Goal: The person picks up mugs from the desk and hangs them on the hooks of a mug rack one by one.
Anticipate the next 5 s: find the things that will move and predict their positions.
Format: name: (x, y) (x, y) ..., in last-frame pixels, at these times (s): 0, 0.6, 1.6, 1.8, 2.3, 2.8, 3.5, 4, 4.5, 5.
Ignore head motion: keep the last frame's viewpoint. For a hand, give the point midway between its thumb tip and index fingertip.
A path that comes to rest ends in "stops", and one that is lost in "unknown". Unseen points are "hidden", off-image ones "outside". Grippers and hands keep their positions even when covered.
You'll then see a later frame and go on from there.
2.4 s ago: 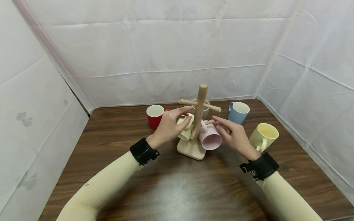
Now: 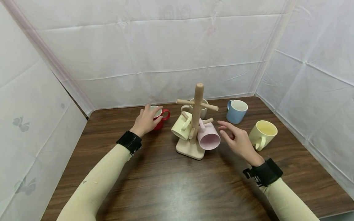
red mug: (158, 118) (157, 119) (154, 128) (154, 131) (159, 140) (169, 150) (183, 158) (185, 156) (188, 154) (189, 153)
left hand: (157, 112) (154, 112) (145, 121) (145, 124) (148, 134) (156, 144) (168, 151) (171, 151) (173, 148) (175, 146)
right hand: (216, 127) (216, 127) (215, 127) (215, 128) (214, 130) (204, 141) (190, 159) (191, 159) (193, 158) (195, 157)

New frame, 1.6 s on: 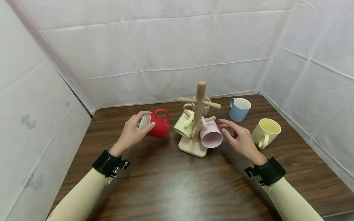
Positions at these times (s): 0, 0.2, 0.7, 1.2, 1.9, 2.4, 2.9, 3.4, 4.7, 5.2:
red mug: (157, 126) (156, 129) (161, 138) (171, 147) (184, 155) (187, 154) (190, 152) (191, 150) (190, 147) (190, 145)
left hand: (148, 119) (147, 122) (150, 132) (159, 142) (170, 149) (173, 149) (176, 146) (177, 144) (178, 140) (179, 138)
right hand: (218, 126) (218, 126) (216, 129) (206, 140) (192, 157) (193, 157) (195, 156) (197, 155) (196, 152) (196, 150)

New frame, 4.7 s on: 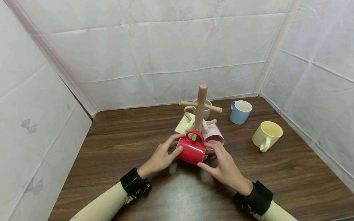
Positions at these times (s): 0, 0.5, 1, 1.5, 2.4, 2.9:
left hand: (179, 143) (180, 141) (179, 140) (176, 140) (179, 132) (187, 118)
right hand: (197, 155) (198, 154) (198, 153) (200, 152) (206, 141) (212, 124)

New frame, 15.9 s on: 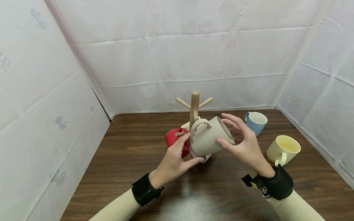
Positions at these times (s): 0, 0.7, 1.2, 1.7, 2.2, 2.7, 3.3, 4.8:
beige mug: (210, 137) (208, 138) (207, 137) (208, 136) (207, 134) (206, 132) stops
left hand: (194, 148) (192, 148) (191, 148) (192, 146) (189, 141) (186, 138) stops
right hand: (217, 128) (212, 129) (213, 127) (213, 125) (212, 123) (210, 122) stops

